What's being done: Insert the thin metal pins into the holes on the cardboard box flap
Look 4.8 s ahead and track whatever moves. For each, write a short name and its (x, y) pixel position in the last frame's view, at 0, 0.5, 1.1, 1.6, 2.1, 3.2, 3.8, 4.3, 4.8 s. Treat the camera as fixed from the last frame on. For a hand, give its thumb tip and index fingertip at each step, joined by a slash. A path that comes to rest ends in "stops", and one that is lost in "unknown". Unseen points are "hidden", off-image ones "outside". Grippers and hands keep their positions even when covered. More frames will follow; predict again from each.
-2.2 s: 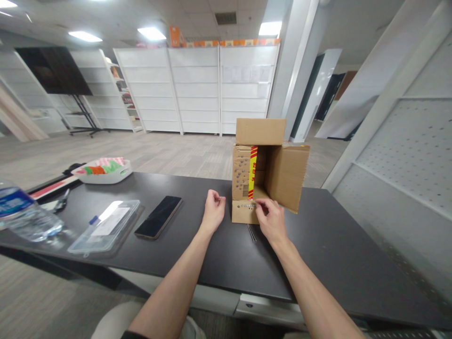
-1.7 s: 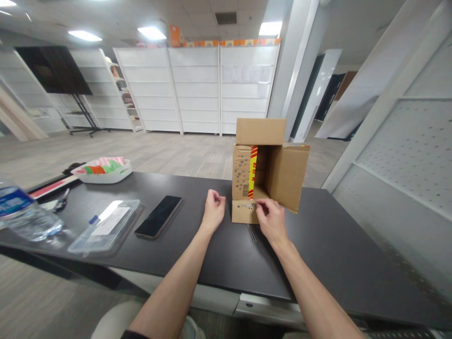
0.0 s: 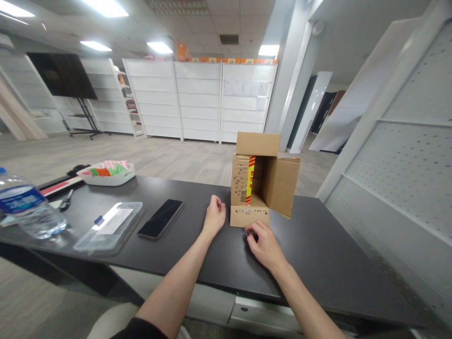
thin metal pin: hidden hidden hidden hidden hidden (241, 240) (241, 240) (249, 228) (256, 219)
right hand: (252, 235)/(246, 235) (253, 237)/(246, 236) (253, 237)/(246, 236) (251, 236)/(245, 237) (251, 236)/(245, 237) (250, 239)/(242, 240) (249, 241)/(244, 241) (252, 230)/(252, 231) (259, 221)/(259, 223)

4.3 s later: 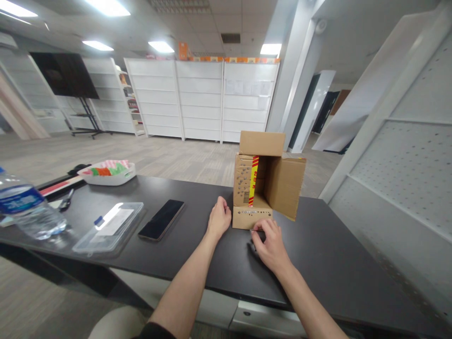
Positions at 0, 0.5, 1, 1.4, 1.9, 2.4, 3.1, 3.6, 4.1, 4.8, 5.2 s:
thin metal pin: (253, 231) (260, 221) (261, 210) (261, 211) (260, 211) (259, 210) (258, 209) stops
right hand: (255, 232)/(255, 233) (262, 223)/(262, 225) (264, 211)/(266, 209) (263, 213)/(266, 210) (261, 213)/(264, 211) (261, 213)/(261, 211) (260, 213)/(260, 211) (261, 212)/(260, 209) (260, 212)/(255, 203) (259, 213)/(256, 212) (259, 213)/(255, 211)

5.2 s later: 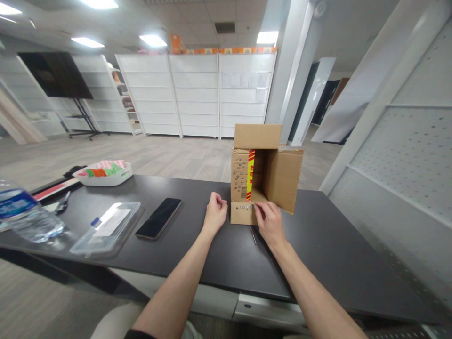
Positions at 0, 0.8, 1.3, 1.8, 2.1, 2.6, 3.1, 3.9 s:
thin metal pin: (254, 237) (254, 237) (254, 237) (254, 237) (254, 237) hidden hidden (242, 231)
right hand: (257, 208)/(254, 206) (258, 209)/(254, 208) (258, 209)/(254, 208) (259, 211)/(254, 207) (258, 223)/(248, 219) (254, 230)/(245, 232) (251, 232)/(247, 237) (251, 228)/(247, 229)

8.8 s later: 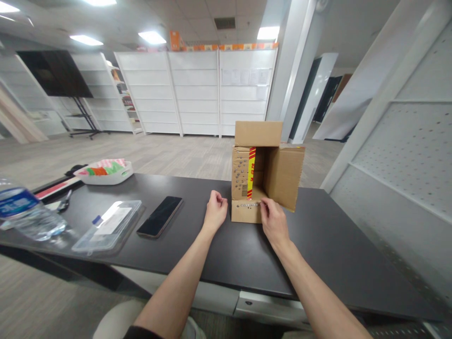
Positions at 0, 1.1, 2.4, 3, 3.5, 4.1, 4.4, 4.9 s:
right hand: (262, 205)/(259, 202) (261, 206)/(258, 208) (261, 209)/(256, 207) (258, 211)/(254, 206) (254, 213)/(249, 206) (249, 215)/(243, 206) (246, 215)/(241, 207) (243, 214)/(238, 208)

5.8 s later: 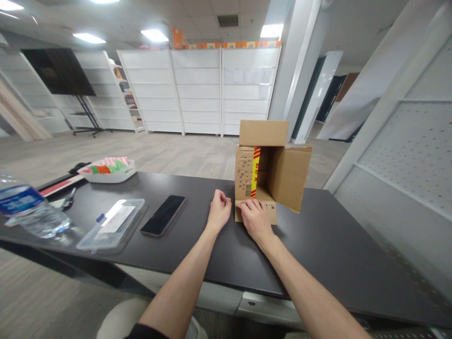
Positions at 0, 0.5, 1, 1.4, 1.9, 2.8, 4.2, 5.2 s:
right hand: (242, 209)/(237, 208) (243, 208)/(240, 207) (244, 208)/(240, 205) (245, 207)/(241, 202) (246, 207)/(241, 201) (248, 209)/(243, 206) (246, 208)/(244, 206) (240, 222)/(242, 226)

